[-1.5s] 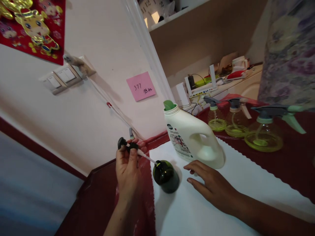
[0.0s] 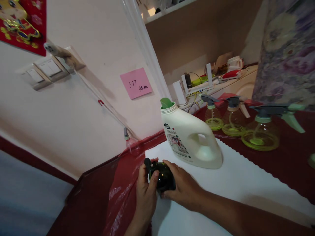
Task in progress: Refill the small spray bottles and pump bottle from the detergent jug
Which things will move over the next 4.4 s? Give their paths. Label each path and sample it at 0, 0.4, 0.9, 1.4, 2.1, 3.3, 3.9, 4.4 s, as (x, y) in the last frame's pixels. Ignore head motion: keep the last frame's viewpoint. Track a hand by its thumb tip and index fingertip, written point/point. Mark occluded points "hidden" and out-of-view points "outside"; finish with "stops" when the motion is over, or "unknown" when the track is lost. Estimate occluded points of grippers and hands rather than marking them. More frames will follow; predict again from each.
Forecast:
black pump head with tube: (150, 167) (150, 166) (147, 163) (148, 162) (150, 161) (152, 159) stops

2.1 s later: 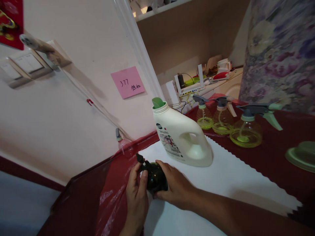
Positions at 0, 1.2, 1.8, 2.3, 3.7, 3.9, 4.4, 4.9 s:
dark green round bottle: (155, 178) (156, 179) (156, 179) (155, 179) (152, 179) (159, 182) (232, 159) (252, 152)
black pump head with tube: (142, 162) (144, 160) (145, 160) (145, 162) (149, 156) (159, 150) (234, 128) (254, 124)
left hand: (144, 169)/(140, 162) (144, 168)/(143, 162) (144, 169)/(142, 161) (145, 169)/(144, 164) (139, 172)/(137, 160) (135, 176)/(133, 162) (141, 173)/(141, 165) (145, 173)/(144, 165)
right hand: (155, 199)/(155, 161) (155, 199)/(155, 161) (155, 199)/(156, 161) (155, 199)/(156, 160) (155, 197)/(155, 159) (164, 201)/(165, 155) (228, 167)/(234, 139) (242, 157)/(253, 135)

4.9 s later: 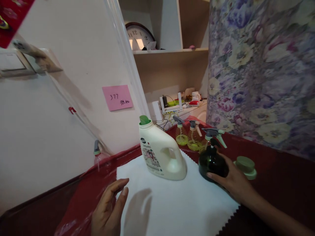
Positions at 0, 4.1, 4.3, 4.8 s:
clear pink spray bottle: (101, 161) (100, 165) (101, 164) (103, 172)
grey and green spray trigger head: (96, 147) (97, 151) (97, 150) (95, 154)
left hand: (126, 188)/(125, 182) (104, 165)/(93, 161) (105, 161)/(98, 158) unknown

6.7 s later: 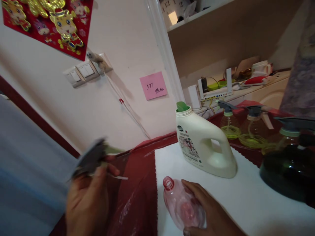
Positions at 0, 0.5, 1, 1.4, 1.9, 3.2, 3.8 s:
clear pink spray bottle: (182, 205) (182, 204) (181, 203) (185, 193) (162, 169) (166, 173) (167, 173)
grey and green spray trigger head: (94, 159) (145, 165) (146, 168) (145, 171) stops
left hand: (106, 163)/(106, 157) (144, 169)/(144, 166) (146, 173)/(146, 165) (171, 189)/(169, 162) (167, 171)/(157, 155) (171, 175)/(162, 157) (174, 180)/(164, 159)
right hand: (193, 230)/(182, 183) (194, 230)/(181, 182) (193, 229)/(181, 181) (190, 218)/(187, 175) (190, 208)/(186, 186) (221, 154)/(228, 135) (205, 140)/(214, 141)

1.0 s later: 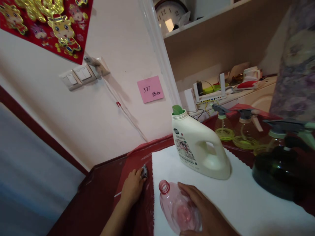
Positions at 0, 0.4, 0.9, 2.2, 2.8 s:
clear pink spray bottle: (178, 207) (182, 196) (159, 173) (164, 176) (164, 176)
left hand: (143, 177)/(143, 169) (168, 192)/(166, 165) (164, 174)/(155, 158) (168, 178)/(159, 160) (171, 183)/(161, 162)
right hand: (190, 234)/(178, 185) (187, 222)/(184, 178) (187, 211)/(182, 189) (216, 156)/(222, 138) (200, 142)/(210, 144)

